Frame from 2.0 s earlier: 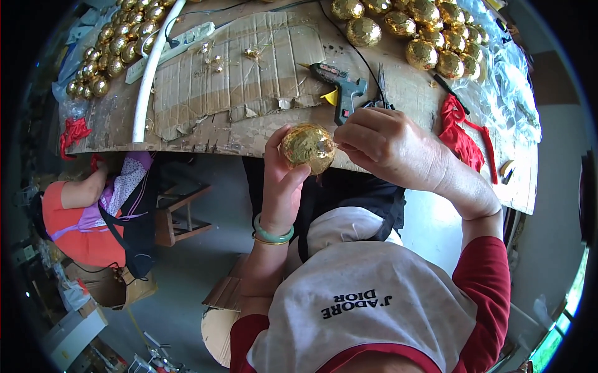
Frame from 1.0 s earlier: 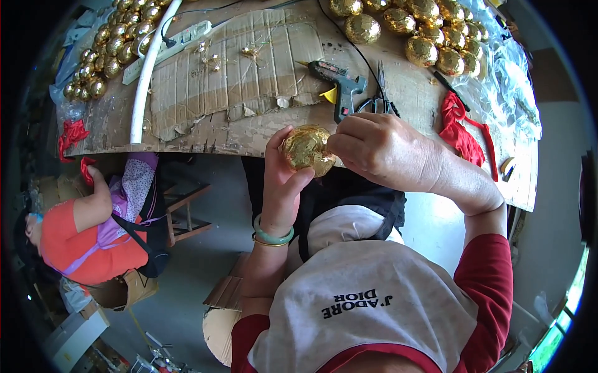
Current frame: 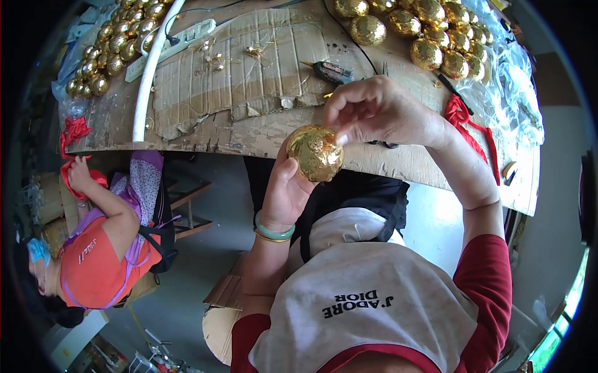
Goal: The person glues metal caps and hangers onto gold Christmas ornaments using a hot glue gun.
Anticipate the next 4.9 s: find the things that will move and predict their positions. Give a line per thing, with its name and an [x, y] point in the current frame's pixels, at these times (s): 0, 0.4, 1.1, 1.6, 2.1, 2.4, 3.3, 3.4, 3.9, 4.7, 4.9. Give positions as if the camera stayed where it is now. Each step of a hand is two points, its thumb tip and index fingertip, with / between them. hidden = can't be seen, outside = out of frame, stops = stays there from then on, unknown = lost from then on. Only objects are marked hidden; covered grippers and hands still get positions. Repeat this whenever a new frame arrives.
gold ball ornament: [315, 154] [320, 162] [325, 167] [305, 151] [298, 155] [296, 153] [299, 144] stops
gold cap with hanger loop: [332, 140] [328, 140] [330, 151] [325, 150] [325, 157] [316, 153] [308, 143] [308, 143] [314, 143] [323, 143] [323, 142]
left hand: [293, 159]/[306, 129] [290, 156]/[315, 135] [298, 158]/[322, 143] [304, 166]/[287, 126] [317, 182]/[260, 136] [311, 176]/[265, 132] [286, 160]/[280, 118] [291, 162]/[280, 117] [298, 164]/[281, 119] [312, 166]/[270, 120] [312, 163]/[271, 120]
right hand: [339, 147]/[331, 131] [336, 142]/[320, 132] [340, 156]/[327, 152] [337, 166]/[323, 143] [334, 167]/[327, 150] [329, 162]/[317, 145] [321, 144]/[312, 132] [321, 145]/[313, 134] [326, 148]/[321, 137] [330, 148]/[329, 137] [330, 149]/[329, 135]

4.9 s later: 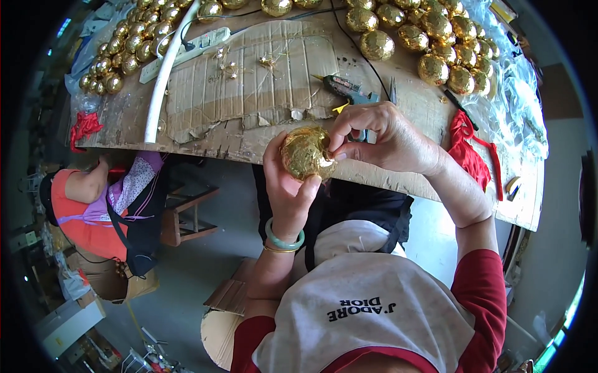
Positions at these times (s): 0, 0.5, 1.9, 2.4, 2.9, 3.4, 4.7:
gold ball ornament: [308, 154] [293, 141] [443, 29] hidden hidden hidden hidden
gold ball ornament: hidden hidden hidden [135, 44] [144, 52] [151, 32] [299, 240]
left hand: [318, 175]/[281, 131] [261, 156]/[281, 123] [293, 133]/[286, 122] [234, 89]/[230, 79] [166, 39]/[151, 49] [162, 26]/[148, 32] [304, 237]/[285, 190]
right hand: [336, 162]/[336, 149] [340, 153]/[334, 115] [430, 51]/[439, 31] [383, 160]/[389, 129] [387, 167]/[394, 143] [389, 164]/[393, 140] [352, 113]/[374, 105]

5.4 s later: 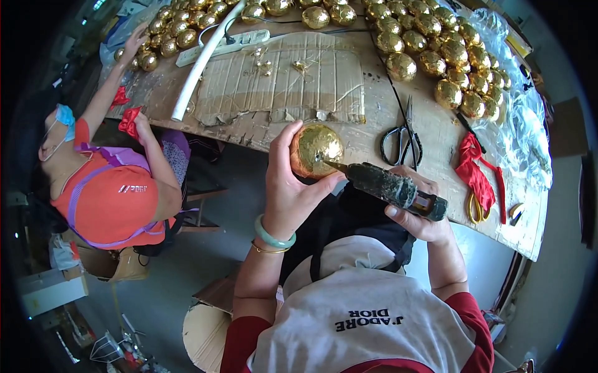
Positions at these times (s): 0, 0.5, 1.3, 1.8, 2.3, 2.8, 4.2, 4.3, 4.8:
gold ball ornament: [317, 150] [329, 147] [320, 147] [329, 145] [313, 154] [374, 207] [410, 237] [410, 239] [416, 173]
hot glue gun: [392, 187] [393, 187] [389, 186] [393, 178] [404, 165] [395, 122] [406, 143] [406, 144] [397, 111]
left hand: [334, 173]/[299, 123] [336, 172]/[304, 123] [335, 172]/[300, 125] [320, 171]/[291, 129] [307, 169]/[269, 128] [373, 230]/[367, 168] [383, 235]/[388, 173] [383, 237]/[391, 174] [376, 211]/[379, 153]
right hand: [384, 213]/[387, 189] [384, 211]/[390, 188] [385, 210]/[394, 189] [372, 203]/[374, 183] [368, 189]/[367, 175] [396, 134]/[374, 137] [401, 141]/[364, 145] [402, 143]/[366, 145] [393, 128]/[350, 131]

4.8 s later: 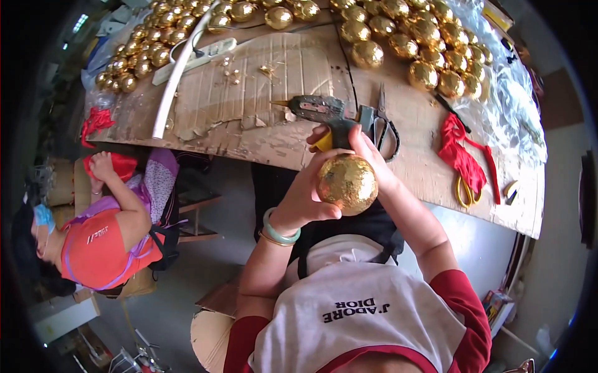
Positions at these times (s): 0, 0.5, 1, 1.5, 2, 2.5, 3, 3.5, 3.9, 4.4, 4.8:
gold ball ornament: [347, 185] [342, 194] [346, 193] [345, 193] [344, 195] [338, 196] [333, 197] [284, 198] [249, 190] [266, 184] [292, 189]
hot glue gun: [334, 115] [311, 125] [295, 126] [295, 126] [295, 126] [295, 126] [295, 126] [229, 123] [189, 111] [206, 88] [283, 64]
translucent glue stick: hidden hidden hidden hidden hidden hidden hidden outside outside outside [400, 85]
left hand: [342, 215]/[349, 151] [338, 222]/[340, 163] stops
right hand: [358, 124]/[316, 133] [369, 152]/[350, 148] [387, 162]/[383, 158] [384, 162]/[383, 160] [385, 162]/[382, 160] [385, 162]/[382, 160] [394, 132]/[392, 125] outside outside outside [395, 100]/[378, 100]

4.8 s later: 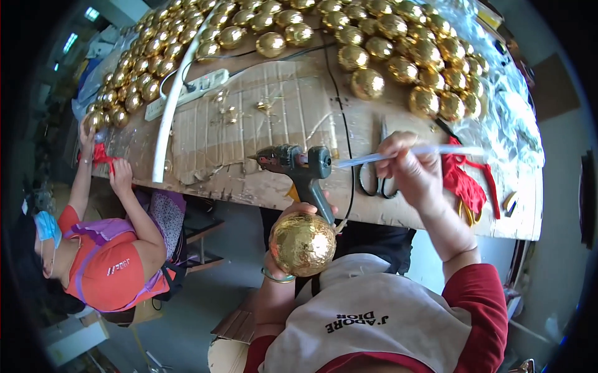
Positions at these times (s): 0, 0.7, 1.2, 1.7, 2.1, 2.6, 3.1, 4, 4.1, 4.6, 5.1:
gold ball ornament: [303, 244] [324, 257] [328, 255] [334, 242] [274, 199] [276, 201] [276, 195] [268, 218] [269, 218] [276, 230] [276, 223]
hot glue gun: [298, 166] [328, 193] [307, 193] [326, 172] [352, 189] [343, 209] [345, 199] [330, 147] stops
translucent glue stick: [411, 151] [443, 214] [417, 191] [409, 189] [439, 187] [450, 226] [450, 210] [404, 158] stops
left hand: [280, 271]/[313, 207] [305, 294]/[329, 215] [320, 294]/[330, 214] [328, 276]/[330, 200] [302, 210]/[258, 181] [304, 209]/[255, 182] [300, 204]/[254, 178] [290, 229]/[253, 200] [292, 230]/[254, 202] [298, 243]/[259, 212] [296, 237]/[259, 205]
right hand: [402, 151]/[383, 149] [398, 196]/[389, 183] [381, 184]/[363, 169] [338, 179]/[316, 177] [363, 201]/[348, 181] [354, 224]/[353, 194] [355, 216]/[353, 188] [362, 164]/[358, 165] [366, 165]/[364, 162] [243, 111]/[233, 113] [245, 82]/[243, 75]

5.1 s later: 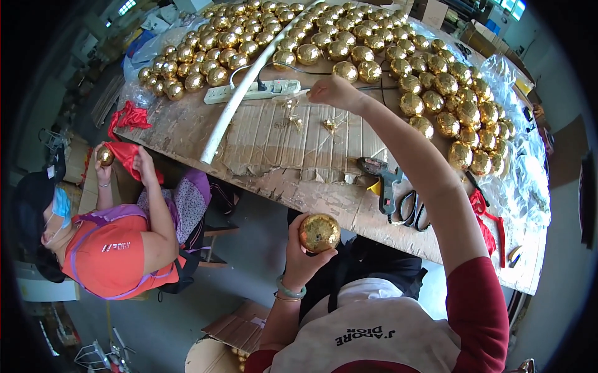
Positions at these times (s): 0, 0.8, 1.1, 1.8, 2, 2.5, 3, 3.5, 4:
gold ball ornament: [319, 234] [362, 252] [363, 248] [359, 229] [364, 229] [367, 231] [365, 233] [371, 239] [377, 241]
gold cap with hanger loop: [291, 103] [372, 224] [388, 241] [391, 229] [392, 232] [388, 234] [385, 236] [390, 239] [396, 245]
left hand: [334, 251]/[306, 214] [358, 284]/[352, 211] [360, 276]/[362, 215] [376, 246]/[351, 206] [377, 246]/[356, 206] [382, 248]/[359, 207] [381, 249]/[359, 210] [383, 255]/[368, 217] [385, 257]/[376, 220]
right hand: [315, 100]/[313, 93] [375, 222]/[374, 219] [384, 234]/[382, 227] [403, 224]/[402, 220] [403, 233]/[401, 225] [398, 236]/[398, 229] [397, 240]/[395, 231] [394, 246]/[395, 240] [395, 253]/[401, 241]

